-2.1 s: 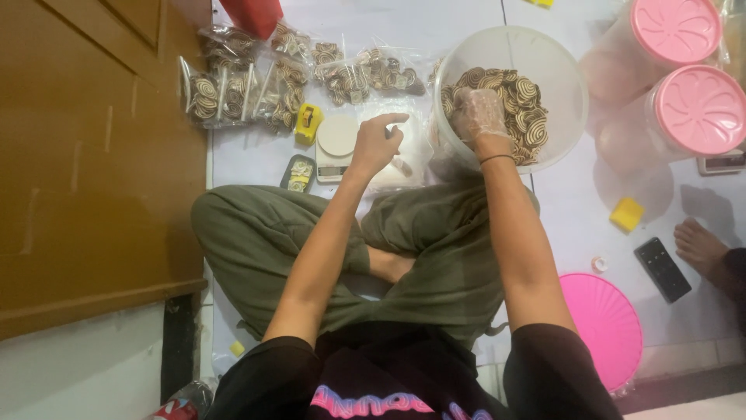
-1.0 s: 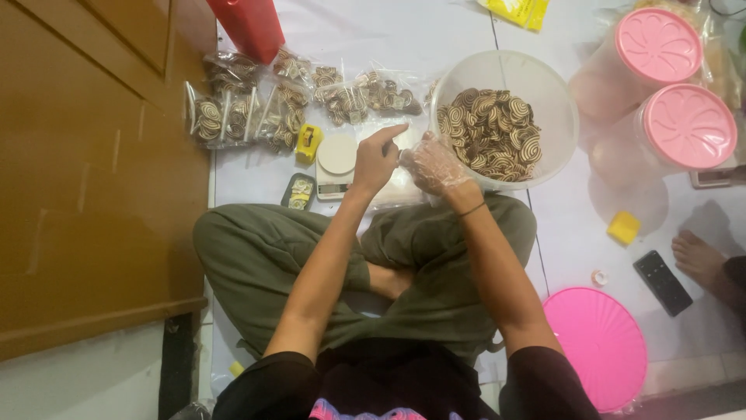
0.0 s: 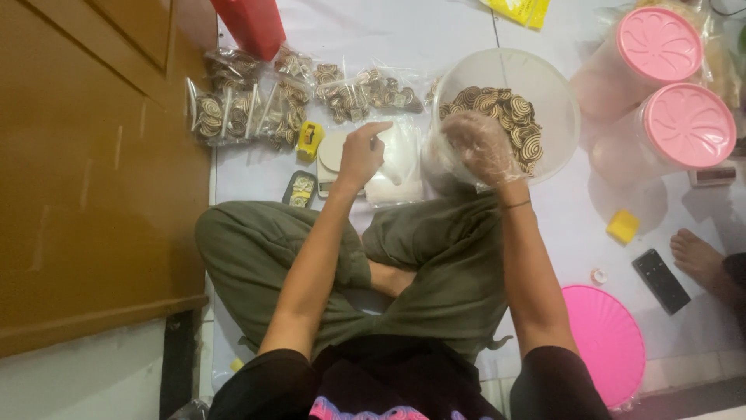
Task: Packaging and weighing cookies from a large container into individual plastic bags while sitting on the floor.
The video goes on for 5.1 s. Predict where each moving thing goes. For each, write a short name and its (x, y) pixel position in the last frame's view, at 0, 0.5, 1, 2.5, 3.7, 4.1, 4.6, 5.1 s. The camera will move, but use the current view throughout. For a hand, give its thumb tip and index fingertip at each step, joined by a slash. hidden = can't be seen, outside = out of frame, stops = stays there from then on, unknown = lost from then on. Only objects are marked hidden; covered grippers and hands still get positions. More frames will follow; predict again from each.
clear plastic bag of cookies: (393, 161) (406, 172) (401, 166) (397, 166) (401, 166) (402, 167) (403, 169) (403, 160)
left hand: (376, 143)/(391, 124) (395, 158)/(415, 141) (383, 153)/(397, 134) (384, 154)/(397, 133) (386, 154)/(400, 134) (388, 155)/(402, 134) (393, 155)/(405, 133) (393, 151)/(407, 128)
right hand: (451, 136)/(444, 136) (426, 172)/(416, 167) (470, 127)/(462, 123) (469, 143)/(469, 143) (460, 151)/(461, 137) (470, 135)/(465, 136) (473, 110)/(464, 113) (410, 146)/(407, 142)

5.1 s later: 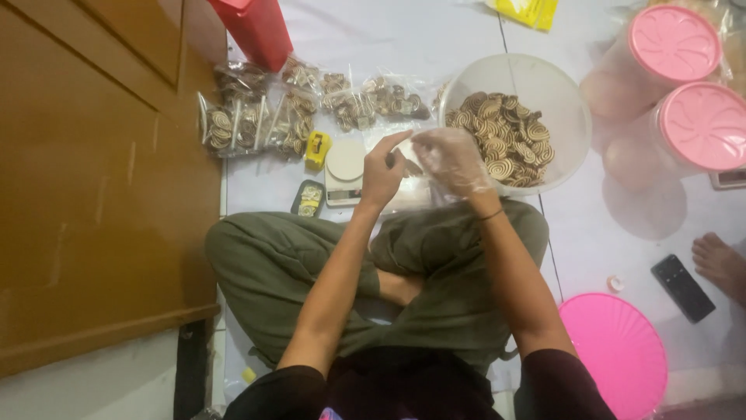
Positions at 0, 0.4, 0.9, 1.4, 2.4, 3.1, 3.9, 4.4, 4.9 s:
clear plastic bag of cookies: (409, 163) (407, 164) (408, 167) (411, 168) (412, 160) (400, 167) (405, 160) (401, 152) (394, 157)
left hand: (398, 154)/(412, 130) (396, 157)/(409, 133) (397, 156)/(410, 135) (397, 157)/(412, 136) (402, 157)/(411, 127) (388, 158)/(395, 129) (394, 151)/(399, 122) (391, 145)/(402, 116) (384, 149)/(395, 121)
right hand: (416, 149)/(413, 145) (463, 153)/(468, 128) (458, 154)/(457, 136) (455, 154)/(456, 135) (412, 141)/(421, 144) (472, 120)/(471, 117) (465, 135)/(464, 129) (410, 145)/(403, 140) (462, 141)/(465, 115)

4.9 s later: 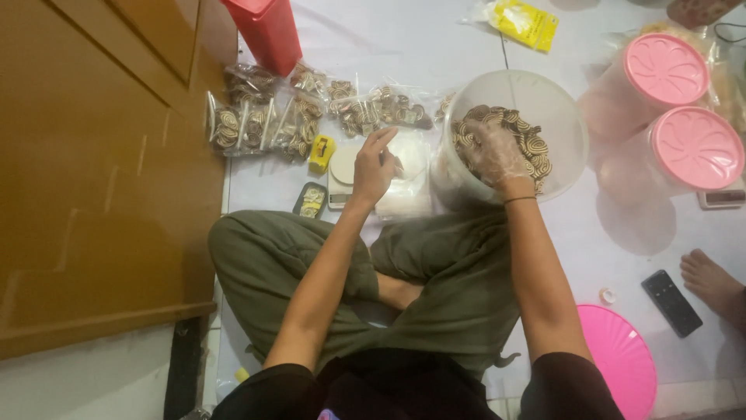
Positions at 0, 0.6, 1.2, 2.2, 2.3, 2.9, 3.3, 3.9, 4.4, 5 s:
clear plastic bag of cookies: (397, 165) (390, 168) (399, 175) (416, 180) (414, 180) (406, 180) (406, 183) (404, 178) stops
left hand: (389, 156)/(400, 130) (380, 156)/(392, 135) (388, 163)/(401, 141) (404, 172)/(417, 149) (403, 173)/(416, 150) (394, 175)/(405, 150) (392, 174)/(404, 151) stops
right hand: (463, 154)/(467, 129) (457, 153)/(458, 135) (468, 147)/(460, 134) (420, 170)/(418, 164) (425, 167)/(418, 158) (462, 137)/(455, 129) (469, 165)/(469, 149) (465, 144)/(466, 144) (404, 174)/(398, 165) (456, 147)/(463, 138)

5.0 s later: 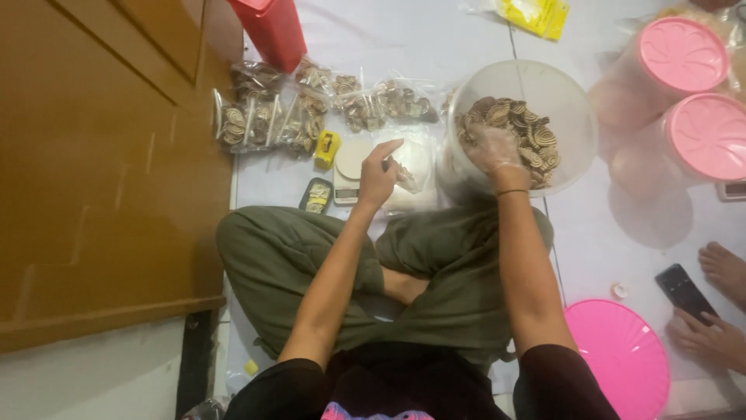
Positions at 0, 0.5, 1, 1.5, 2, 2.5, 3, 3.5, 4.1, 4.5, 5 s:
clear plastic bag of cookies: (404, 171) (402, 174) (400, 172) (409, 176) (406, 176) (404, 178) (413, 180) (412, 174) (414, 183) stops
right hand: (460, 142)/(467, 133) (471, 149)/(463, 144) (444, 143)/(434, 143) (420, 167)/(422, 171) (467, 141)/(467, 130) (462, 167)/(469, 150) (466, 124)/(467, 117) (442, 126)/(437, 131) (460, 162)/(463, 149) (457, 156)/(462, 148) (464, 161)/(461, 155)

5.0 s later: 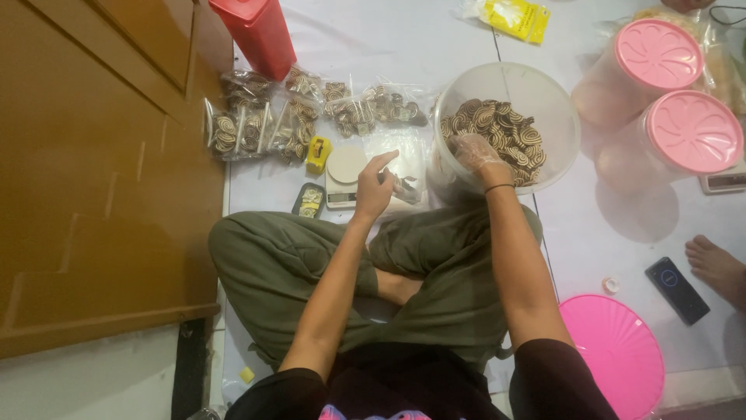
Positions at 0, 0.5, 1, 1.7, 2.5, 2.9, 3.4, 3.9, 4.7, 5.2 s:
clear plastic bag of cookies: (403, 184) (404, 184) (404, 180) (406, 172) (404, 183) (406, 185) (407, 185) (406, 183) (391, 177) (404, 163)
left hand: (387, 173)/(400, 152) (388, 173)/(400, 150) (390, 171)/(401, 147) (388, 165)/(396, 140) (389, 172)/(398, 148) (387, 173)/(397, 149) (390, 174)/(400, 151) (387, 173)/(398, 149) (373, 166)/(383, 142) (353, 137)/(350, 119)
right hand: (452, 159)/(449, 153) (452, 142)/(449, 141) (432, 144)/(419, 134) (429, 154)/(422, 148) (463, 162)/(457, 153) (458, 164)/(456, 160) (458, 158)/(458, 156) (473, 112)/(462, 111) (402, 182)/(405, 184) (413, 152)/(417, 159)

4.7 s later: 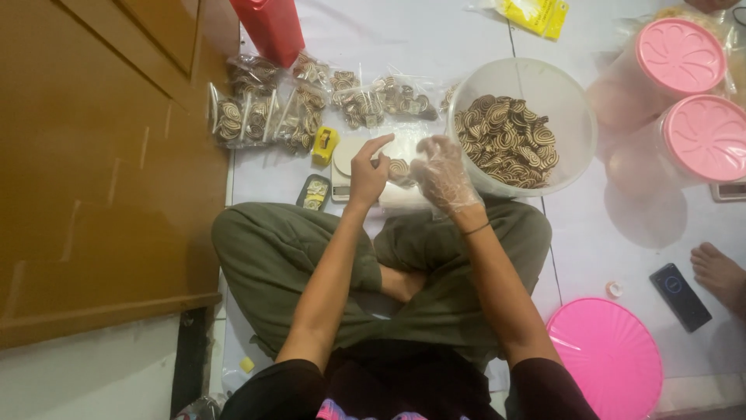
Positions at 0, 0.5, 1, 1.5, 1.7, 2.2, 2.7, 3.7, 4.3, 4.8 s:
clear plastic bag of cookies: (400, 170) (413, 157) (376, 162) (405, 167) (372, 152) (354, 164) (357, 163) (368, 165) (362, 163) (355, 162)
left hand: (383, 159)/(394, 135) (364, 128)/(362, 110) (361, 159)/(369, 153) (315, 178)/(308, 164) (340, 190)/(335, 173) (324, 209)/(322, 178) (334, 186)/(333, 173) (327, 188)/(334, 168) (342, 198)/(350, 172) (367, 208)/(382, 191)
right hand: (411, 176)/(414, 179) (423, 146)/(427, 153) (384, 155)/(391, 144) (399, 143)/(405, 152) (386, 132)/(388, 141) (372, 164)/(377, 166) (410, 159)/(412, 159) (407, 172)/(410, 165) (384, 170)/(390, 161) (395, 165)/(393, 166)

